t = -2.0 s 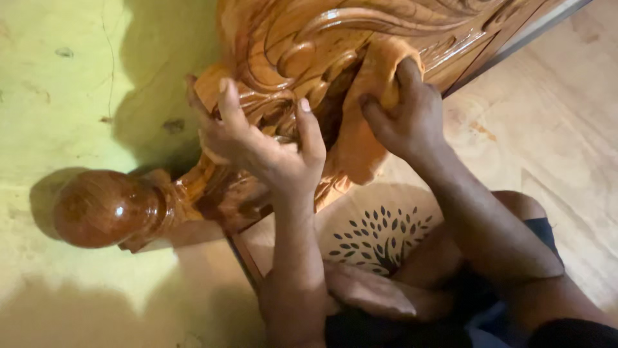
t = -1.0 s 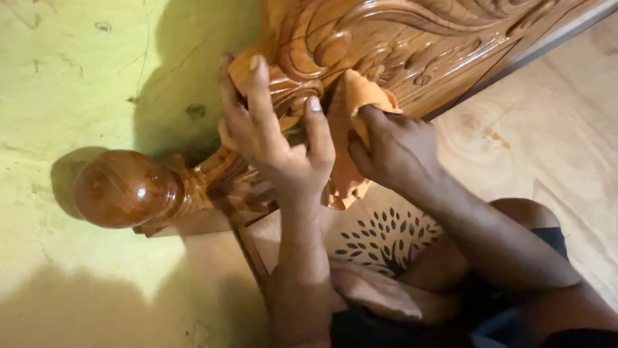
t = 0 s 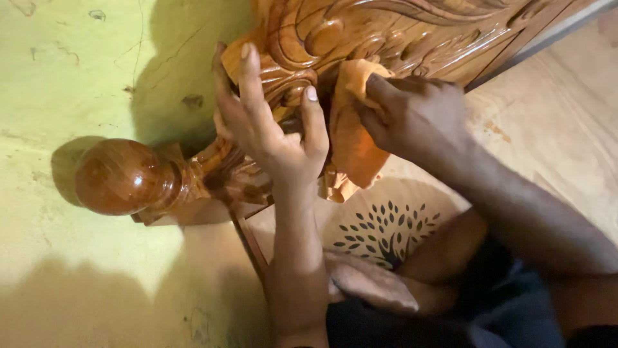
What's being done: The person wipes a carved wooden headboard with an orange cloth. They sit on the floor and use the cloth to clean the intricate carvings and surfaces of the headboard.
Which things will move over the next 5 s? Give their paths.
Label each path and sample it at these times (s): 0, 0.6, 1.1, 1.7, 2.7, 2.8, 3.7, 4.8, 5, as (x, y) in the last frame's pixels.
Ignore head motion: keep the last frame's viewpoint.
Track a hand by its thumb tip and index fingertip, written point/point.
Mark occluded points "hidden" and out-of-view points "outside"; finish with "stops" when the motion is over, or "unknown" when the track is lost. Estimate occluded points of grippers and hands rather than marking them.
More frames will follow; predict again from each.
orange cloth: (353, 130) (345, 124) (345, 132) (343, 159) (352, 134) (355, 130) (348, 119) (366, 131) (362, 129)
right hand: (357, 100)/(380, 104) (343, 108)/(365, 87) (379, 116)/(374, 101) (333, 132)/(339, 107) (357, 88)/(368, 90) (353, 82)/(362, 77) (326, 161)/(334, 115) (325, 151)/(338, 108) (325, 140)/(329, 119)

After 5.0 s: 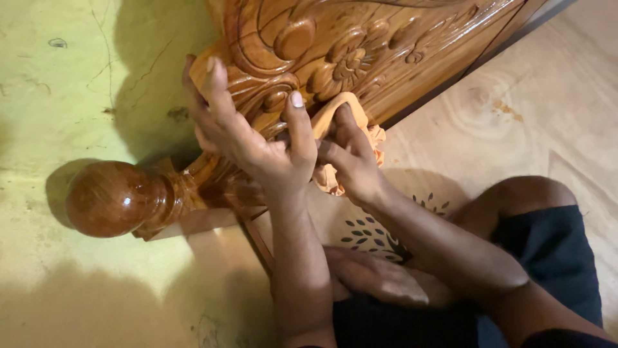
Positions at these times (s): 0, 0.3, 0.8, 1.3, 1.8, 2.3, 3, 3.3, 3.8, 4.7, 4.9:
orange cloth: (353, 128) (348, 119) (352, 108) (360, 111) (357, 104) (358, 107) (374, 86) (389, 59) (381, 108) (344, 83) (347, 90)
left hand: (293, 96)/(221, 72) (293, 96)/(216, 69) (293, 91)/(219, 69) (292, 96)/(215, 73) (294, 95)/(213, 66) (297, 90)/(216, 64) (298, 89)/(218, 66) (296, 88)/(217, 66) (297, 88)/(212, 70) (228, 157)/(198, 63) (232, 153)/(199, 62)
right hand: (315, 142)/(319, 120) (329, 160)/(341, 120) (311, 142)/(323, 95) (323, 146)/(333, 109) (312, 153)/(323, 97) (318, 153)/(328, 145) (323, 139)/(344, 122) (319, 115)/(357, 109) (326, 156)/(349, 126) (288, 149)/(295, 98) (291, 148)/(305, 115)

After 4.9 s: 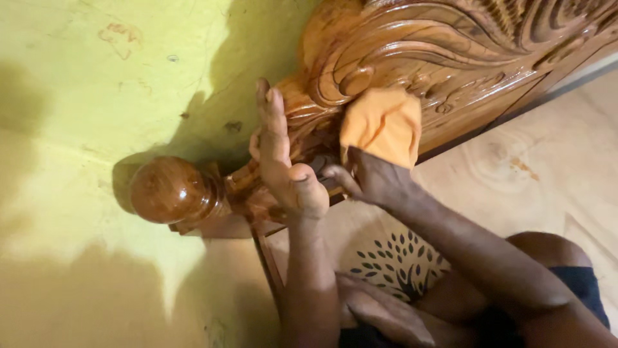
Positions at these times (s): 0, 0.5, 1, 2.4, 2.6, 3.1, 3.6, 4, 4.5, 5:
orange cloth: (381, 128) (375, 57) (382, 95) (406, 111) (415, 107) (408, 115) (406, 180) (420, 164) (415, 193) (390, 163)
left hand: (296, 171)/(272, 91) (291, 173)/(258, 95) (289, 174)/(259, 94) (298, 169)/(262, 100) (296, 169)/(262, 100) (302, 166)/(265, 100) (309, 154)/(263, 100) (381, 162)/(384, 142) (398, 154)/(401, 163) (363, 139)/(360, 131)
right hand: (324, 171)/(340, 143) (314, 132)/(335, 97) (304, 151)/(325, 107) (362, 64)/(353, 63) (376, 83)/(372, 81) (407, 111)/(406, 106) (419, 142)/(416, 149) (453, 171)/(428, 150) (456, 140)/(440, 161) (434, 161)/(421, 166)

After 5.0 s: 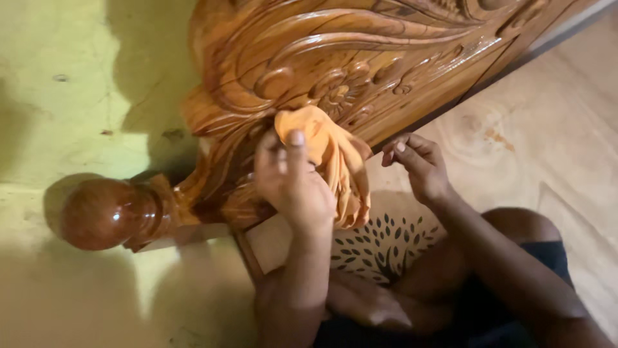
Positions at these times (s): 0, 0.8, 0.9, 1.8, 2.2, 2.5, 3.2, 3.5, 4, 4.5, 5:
orange cloth: (333, 159) (375, 159) (372, 152) (367, 169) (376, 164) (381, 165) (382, 166) (382, 175) (381, 170) (383, 177) (385, 184)
left hand: (301, 137)/(299, 129) (359, 96)/(360, 91) (349, 98)/(352, 94) (330, 123)/(333, 114) (334, 114)/(335, 103) (346, 108)/(342, 99) (345, 111)/(344, 103) (350, 110)/(343, 104) (342, 105)/(335, 97) unknown
right hand: (397, 146)/(385, 153) (464, 119)/(437, 134) (470, 115)/(445, 129) (449, 104)/(431, 120) (439, 104)/(424, 117) (440, 103)/(425, 118) (415, 108)/(404, 119) (395, 113)/(386, 126) (398, 107)/(390, 119) (398, 105)/(392, 116) (377, 119)/(362, 127)

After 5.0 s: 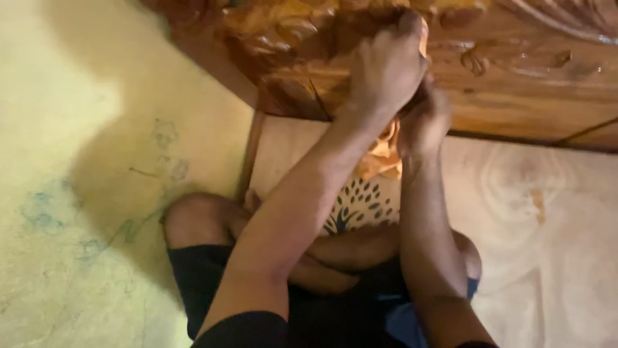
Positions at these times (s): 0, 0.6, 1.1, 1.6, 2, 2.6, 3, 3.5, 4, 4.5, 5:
orange cloth: (386, 145) (389, 118) (374, 119) (368, 107) (365, 113) (352, 123) (348, 121) (354, 123) (357, 104) stops
left hand: (420, 38)/(411, 23) (408, 65)/(411, 54) (390, 82)/(400, 74) (343, 37)/(347, 3) (365, 45)/outside (364, 52)/outside (362, 50)/outside (357, 51)/outside (354, 49)/outside stops
right hand: (431, 79)/(413, 75) (427, 74)/(424, 67) (396, 91)/(412, 72) (410, 45)/(413, 40) (410, 42)/(418, 46) (383, 64)/(389, 61) (379, 57)/(381, 57) (388, 61)/(397, 59) (395, 40)/(399, 41) (397, 43)/(398, 50) (390, 52)/(396, 57)

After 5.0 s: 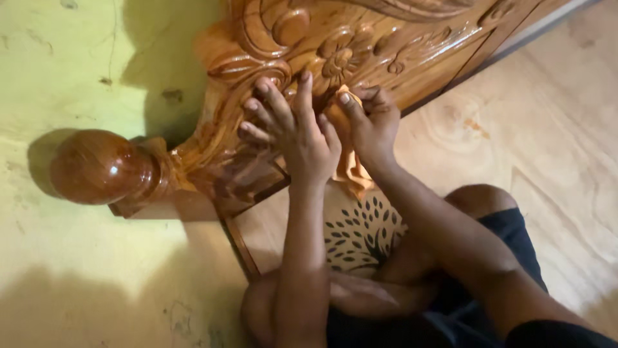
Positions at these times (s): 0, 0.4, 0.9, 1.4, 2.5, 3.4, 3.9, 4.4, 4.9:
orange cloth: (346, 145) (354, 145) (359, 158) (350, 137) (350, 139) (352, 150) (358, 152) (357, 145) (351, 139)
left hand: (318, 107)/(304, 70) (314, 105)/(302, 78) (302, 112)/(305, 100) (304, 111)/(312, 102) (304, 112)/(313, 105) (303, 114)/(310, 114) (303, 111)/(311, 112) stops
right hand: (343, 90)/(349, 91) (340, 90)/(348, 84) (316, 81)/(315, 83) (327, 70)/(338, 71) (330, 68)/(334, 67) (317, 67)/(324, 72) (323, 72)/(324, 67) (331, 73)/(332, 69) (325, 70)/(330, 74)

